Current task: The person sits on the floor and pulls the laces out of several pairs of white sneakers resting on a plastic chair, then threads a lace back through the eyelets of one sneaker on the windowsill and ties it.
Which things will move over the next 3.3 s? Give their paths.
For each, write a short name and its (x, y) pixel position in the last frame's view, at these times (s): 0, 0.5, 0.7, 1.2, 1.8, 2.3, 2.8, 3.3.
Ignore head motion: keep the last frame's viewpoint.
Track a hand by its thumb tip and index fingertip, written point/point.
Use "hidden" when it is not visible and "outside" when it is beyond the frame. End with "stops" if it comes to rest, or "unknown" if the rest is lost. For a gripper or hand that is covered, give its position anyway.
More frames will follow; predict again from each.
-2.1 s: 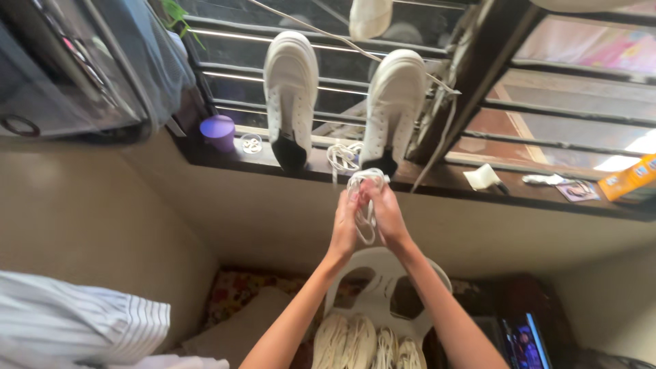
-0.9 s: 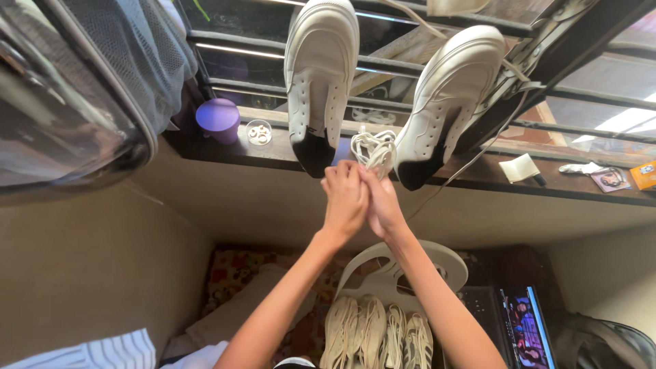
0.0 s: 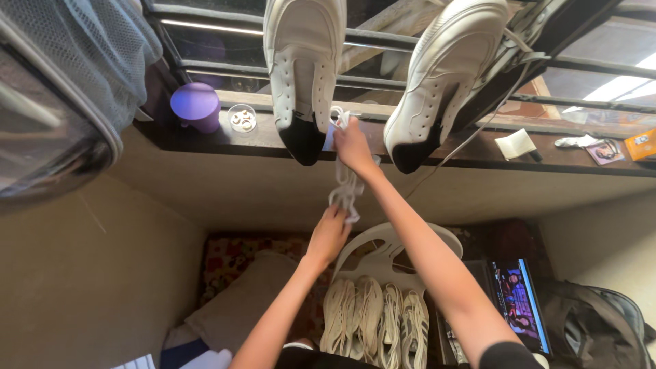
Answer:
white shoelace: (341, 128) (335, 143) (335, 142) (332, 138) (342, 141) stops
white shoelace: (344, 200) (332, 221) (341, 217) (350, 213) (364, 217) (465, 243) (474, 275) (504, 254)
left hand: (348, 222)/(347, 214) (342, 223)/(340, 222) (347, 219)/(346, 215) (350, 199)/(348, 194) (374, 188)/(370, 179) (474, 230)/(517, 148) (575, 237)/(571, 198) (589, 173)/(576, 178)
right hand: (338, 129)/(343, 125) (330, 132)/(352, 110) (336, 122)/(356, 118) (337, 123)/(342, 112) (373, 191)/(365, 191) (489, 219)/(486, 226) (556, 217)/(547, 235) (495, 254)/(466, 251)

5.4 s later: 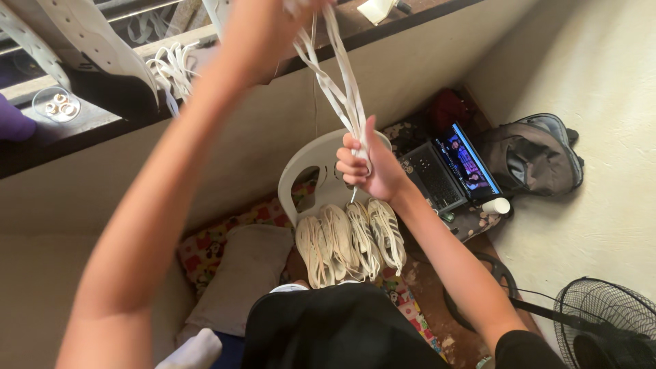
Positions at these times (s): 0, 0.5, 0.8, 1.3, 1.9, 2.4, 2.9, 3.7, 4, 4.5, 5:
white shoelace: (346, 97) (367, 115) (336, 160) (327, 77) (299, 30) (295, 41) (295, 39) hidden hidden hidden hidden
right hand: (372, 113)/(360, 149) (356, 115)/(354, 120) (326, 161)/(331, 165) (333, 101)/(333, 112) (299, 49)/(303, 26) (284, 61)/(302, 41) (289, 59)/(307, 36) (427, 193)/(417, 187) (449, 238)/(437, 236) (448, 251)/(437, 249) (382, 190)/(374, 194)

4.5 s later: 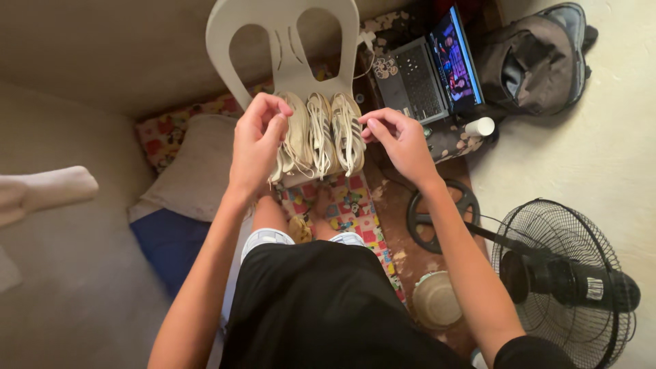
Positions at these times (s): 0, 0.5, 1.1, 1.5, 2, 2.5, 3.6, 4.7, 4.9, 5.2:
left hand: (284, 116)/(286, 115) outside (332, 131)/(331, 132) (352, 151)/(348, 153) (323, 115)/(322, 115) outside outside outside outside outside
right hand: (372, 122)/(362, 121) (279, 8)/(274, 18) (356, 135)/(354, 135) (353, 154)/(351, 148) (341, 129)/(338, 124) outside outside (223, 23)/outside (231, 30)/outside (251, 38)/outside

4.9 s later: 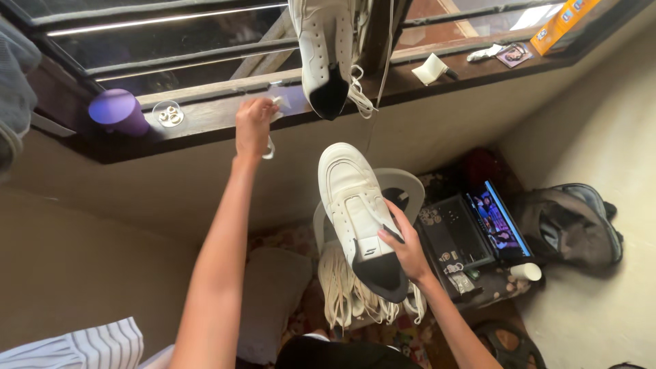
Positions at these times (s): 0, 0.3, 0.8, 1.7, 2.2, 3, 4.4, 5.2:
white sneaker with black heel lining: (360, 217) (377, 218) (449, 246) (436, 265) (335, 191) (256, 125) (268, 135) (266, 135)
white shoelace: (274, 111) (333, 207) (409, 240) (394, 249) (309, 245) (272, 120) (287, 140) (288, 138)
left hand: (277, 110)/(277, 111) (340, 178)/(335, 181) (423, 242)/(410, 238) (426, 269)/(390, 247) (304, 175)/(299, 176) (266, 125)/(266, 127) (276, 129)/(264, 105) (281, 127)/(275, 124)
right hand: (380, 233)/(383, 202) (396, 240)/(404, 207) (458, 275)/(467, 237) (440, 287)/(460, 217) (348, 202)/(358, 149) (279, 139)/(288, 112) (296, 113)/(295, 106) (287, 122)/(291, 113)

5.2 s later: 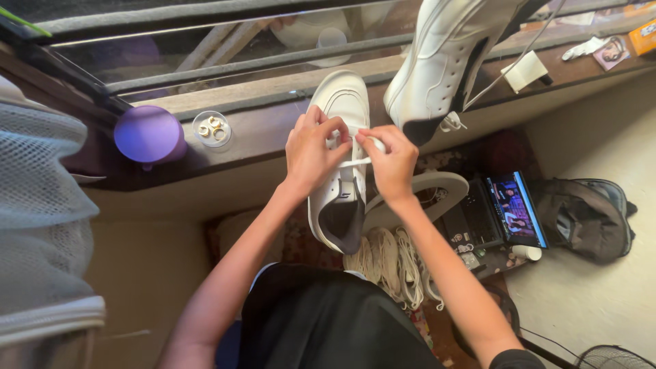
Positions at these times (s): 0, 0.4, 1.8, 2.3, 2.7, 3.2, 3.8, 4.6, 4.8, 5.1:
white shoelace: (359, 159) (368, 151) (352, 140) (354, 160) (356, 161) (348, 146) (330, 149) (289, 134) (338, 142) (354, 142)
left hand: (348, 144)/(341, 140) (353, 157)/(347, 146) (334, 148)/(329, 133) (343, 154)/(331, 130) (344, 154)/(330, 126) (339, 138)/(333, 117) (304, 161)/(300, 153) (252, 131)/(262, 145) (325, 145)/(324, 145) (340, 135)/(337, 138)
right hand: (357, 140)/(362, 128) (360, 163)/(367, 122) (349, 142)/(351, 127) (361, 143)/(365, 133) (366, 148)/(368, 146) (340, 162)/(354, 124) (342, 153)/(349, 125) (337, 154)/(347, 127) (338, 157)/(343, 128) (331, 156)/(336, 129)

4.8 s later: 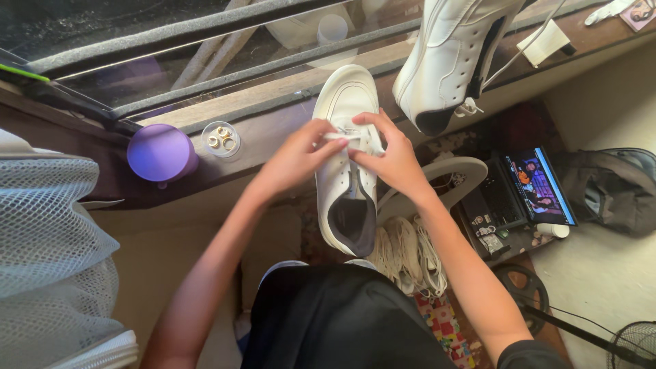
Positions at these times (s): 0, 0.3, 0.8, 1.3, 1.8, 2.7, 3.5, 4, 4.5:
white sneaker with black heel lining: (346, 161) (346, 161) (347, 158) (334, 160) stops
white shoelace: (351, 138) (367, 137) (325, 170) (405, 98) (354, 111) (342, 129) (331, 109) (329, 117) (324, 123)
left hand: (338, 143)/(336, 143) (352, 131)/(349, 134) (305, 186)/(305, 193) (400, 67)/(411, 64) (305, 198)/(289, 177) (309, 217)/(311, 223) (340, 83)/(344, 60) (305, 173)/(290, 159) (296, 172)/(301, 170)
right hand: (351, 155)/(354, 123) (344, 154)/(347, 125) (346, 150)/(346, 125) (340, 136)/(337, 122) (338, 131)/(328, 118) (339, 134)/(330, 123) (337, 119)/(332, 129) (334, 126)/(332, 128) (336, 126)/(334, 129)

